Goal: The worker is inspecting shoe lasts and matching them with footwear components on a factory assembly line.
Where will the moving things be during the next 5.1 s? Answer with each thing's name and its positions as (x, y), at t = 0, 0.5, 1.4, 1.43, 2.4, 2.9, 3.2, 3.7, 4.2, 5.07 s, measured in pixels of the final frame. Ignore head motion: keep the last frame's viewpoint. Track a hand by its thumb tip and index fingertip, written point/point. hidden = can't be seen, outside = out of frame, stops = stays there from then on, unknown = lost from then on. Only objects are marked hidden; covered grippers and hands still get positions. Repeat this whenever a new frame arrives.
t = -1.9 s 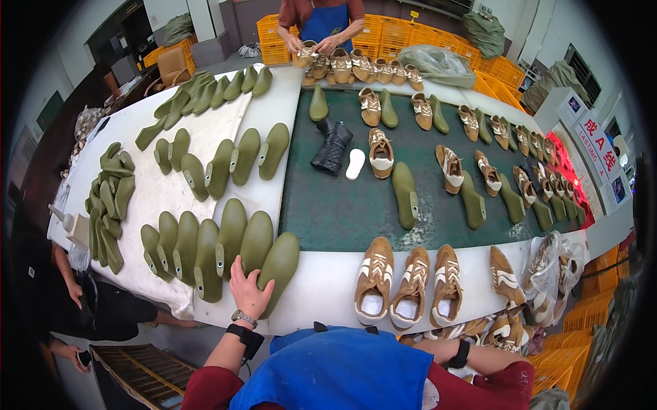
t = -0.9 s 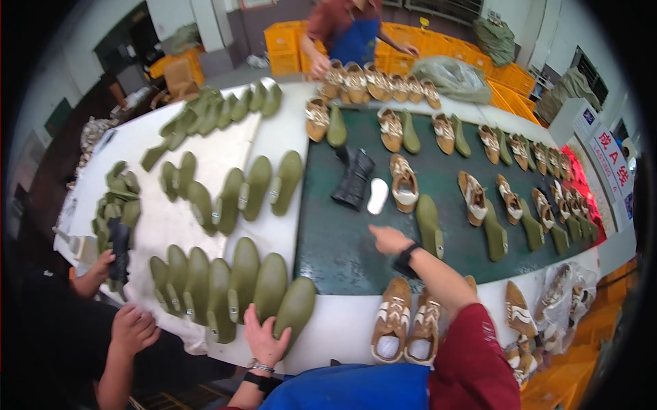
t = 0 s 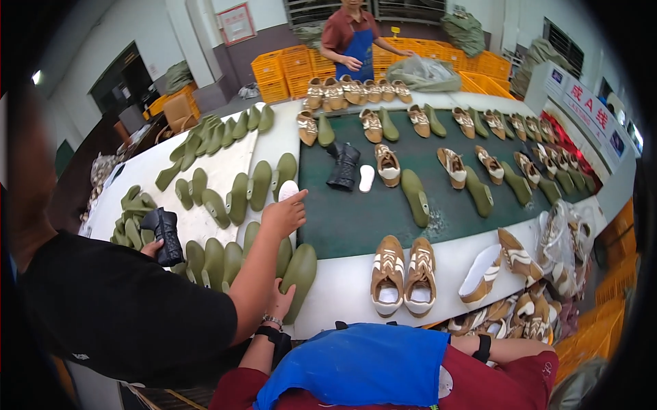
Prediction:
left hand: (298, 286)/(284, 282) (293, 289)/(279, 285) (286, 290)/(274, 284) (286, 290)/(274, 284) (291, 289)/(278, 282) (289, 291)/(276, 284) (289, 291)/(277, 284) (298, 218)/(297, 214) (288, 289)/(275, 281) (284, 283)/(272, 274)
right hand: (443, 374)/(429, 364) (418, 370)/(401, 354) (417, 375)/(401, 359) (412, 372)/(397, 357) unknown

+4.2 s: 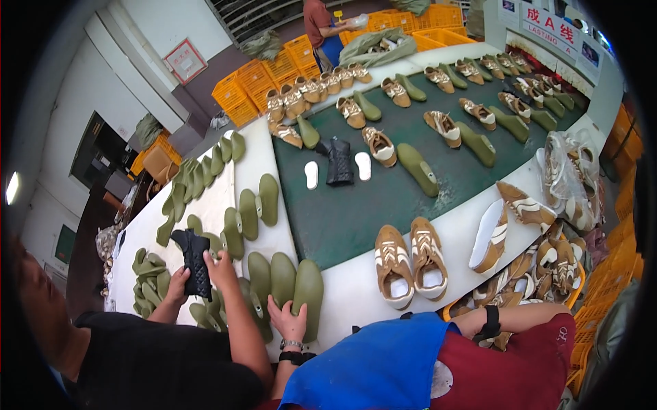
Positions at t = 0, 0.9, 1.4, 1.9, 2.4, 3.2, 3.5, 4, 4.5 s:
left hand: (303, 305)/(289, 301) (298, 301)/(284, 296) (299, 299)/(281, 286) (305, 303)/(290, 292) (311, 308)/(297, 301) (312, 312)/(297, 306) (313, 311)/(298, 305) (310, 316)/(295, 310) (307, 311)/(286, 298)
right hand: (453, 355)/(433, 342) (454, 353)/(435, 343) (458, 258)/(450, 244) (310, 340)/(288, 328) (379, 337)/(371, 324) (394, 359)/(382, 350) (410, 296)/(404, 289) (417, 287)/(413, 279) (357, 324)/(349, 313)

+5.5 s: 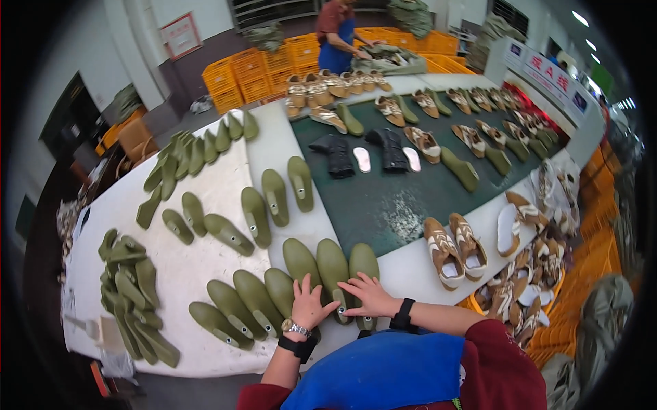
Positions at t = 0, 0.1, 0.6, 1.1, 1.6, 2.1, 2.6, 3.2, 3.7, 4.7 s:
green shoe last: (364, 282) (366, 278) (376, 274) (373, 222) (396, 200) (418, 192) stops
brown sneaker with white stripes: (443, 252) (443, 252) (443, 252) (443, 252) (443, 252) (442, 252) (438, 254) (370, 226) (377, 208) (377, 210)
left hand: (339, 305)/(320, 286) (343, 305)/(323, 281) (345, 310)/(328, 286) (349, 308)/(337, 287) (349, 312)/(338, 290) (341, 301)/(331, 281) (334, 299)/(326, 281) (337, 303)/(328, 288) unknown
right hand: (345, 314)/(341, 283) (345, 312)/(341, 280) (384, 308)/(384, 277) (377, 221)/(382, 213) (405, 212)/(402, 197) (459, 285)/(457, 278) (444, 287)/(444, 278) (377, 246)/(377, 241) (391, 229)/(386, 226) (385, 233)/(391, 224)

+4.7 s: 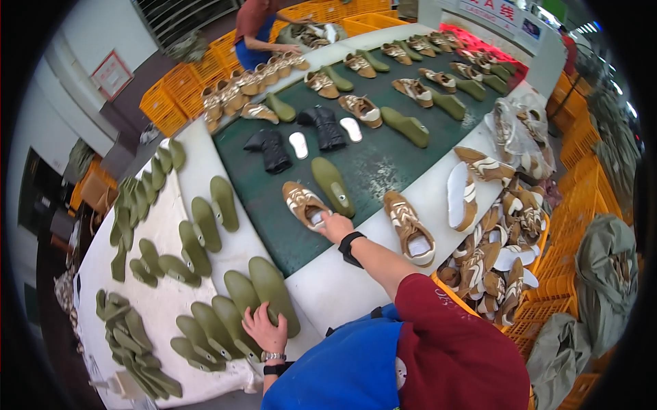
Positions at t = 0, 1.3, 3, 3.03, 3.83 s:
green shoe last: (273, 293) (273, 293) (273, 293) (273, 293) (292, 272)
green shoe last: (242, 295) (242, 295) (242, 295) (242, 295) (276, 290)
brown sneaker with white stripes: (307, 207) (262, 179) (297, 155) stops
left hand: (280, 317)/(267, 305) (289, 318)/(276, 307) (283, 316)/(265, 305) (282, 315)/(263, 303) (296, 303)/(274, 290)
right hand: (320, 230)/(325, 218) (274, 199)/(278, 189) (278, 262)/(270, 252) (278, 284)/(269, 272) (305, 283)/(294, 262)

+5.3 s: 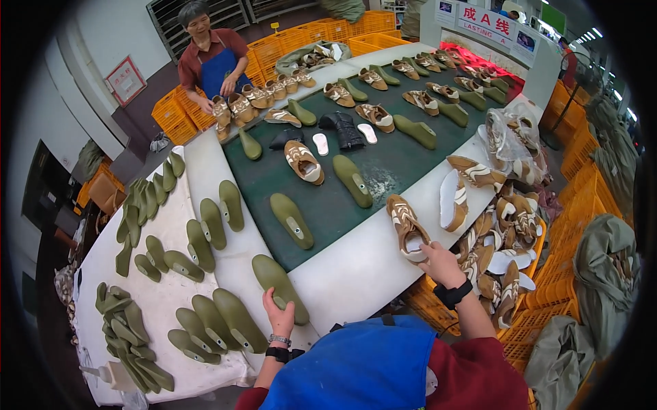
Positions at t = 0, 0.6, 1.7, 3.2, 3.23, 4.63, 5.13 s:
brown sneaker with white stripes: (409, 228) (390, 220) (308, 238) (257, 187) stops
row of green shoe lasts: (212, 327) (212, 327) (212, 327) (220, 320) (220, 321) (232, 299) (232, 299)
left hand: (290, 303)/(272, 289) (285, 296)/(264, 282) (295, 276)/(285, 263) (203, 323)/(194, 329) (204, 322)/(195, 328) (238, 407)/(225, 397) (208, 409)/(199, 399)
right hand: (422, 264)/(423, 248) (400, 255)/(406, 245) (322, 262)/(325, 245) (292, 301)/(280, 277) (291, 300)/(279, 277) (212, 370)/(200, 363) (183, 366)/(178, 355)

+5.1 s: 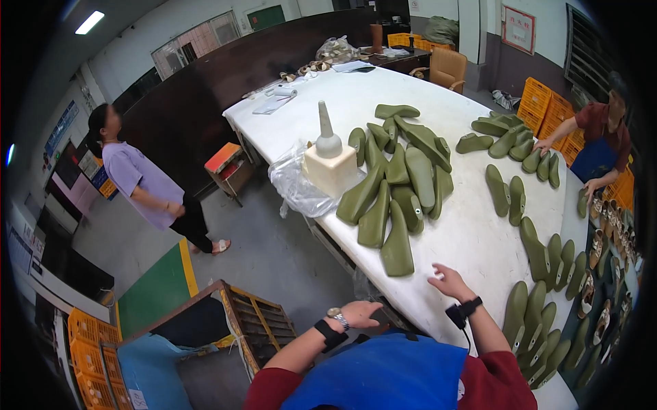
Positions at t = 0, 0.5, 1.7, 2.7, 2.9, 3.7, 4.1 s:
green shoe last: (397, 244) (398, 242) (400, 236) (502, 300) stops
green shoe last: (374, 217) (374, 217) (389, 222) (480, 292) stops
green shoe last: (359, 196) (363, 192) (366, 225) (477, 264) (509, 229) (505, 191) (522, 185)
small green shoe last: (498, 190) (498, 190) (498, 190) (498, 190) (498, 190) (519, 188) (537, 191)
small green shoe last: (516, 200) (516, 200) (516, 200) (516, 200) (516, 200) (540, 188) (548, 186)
left hand: (376, 324)/(381, 305) (365, 204)/(357, 184) (369, 216)/(376, 224) (480, 253)/(478, 261) (480, 231)/(485, 228) (413, 195)/(399, 177) (404, 194)/(388, 174)
right hand: (428, 281)/(433, 266) (397, 251)/(407, 241) (398, 242)/(389, 244) (484, 282)/(483, 272) (518, 247)/(504, 245) (506, 199)/(517, 203) (511, 199)/(520, 191)

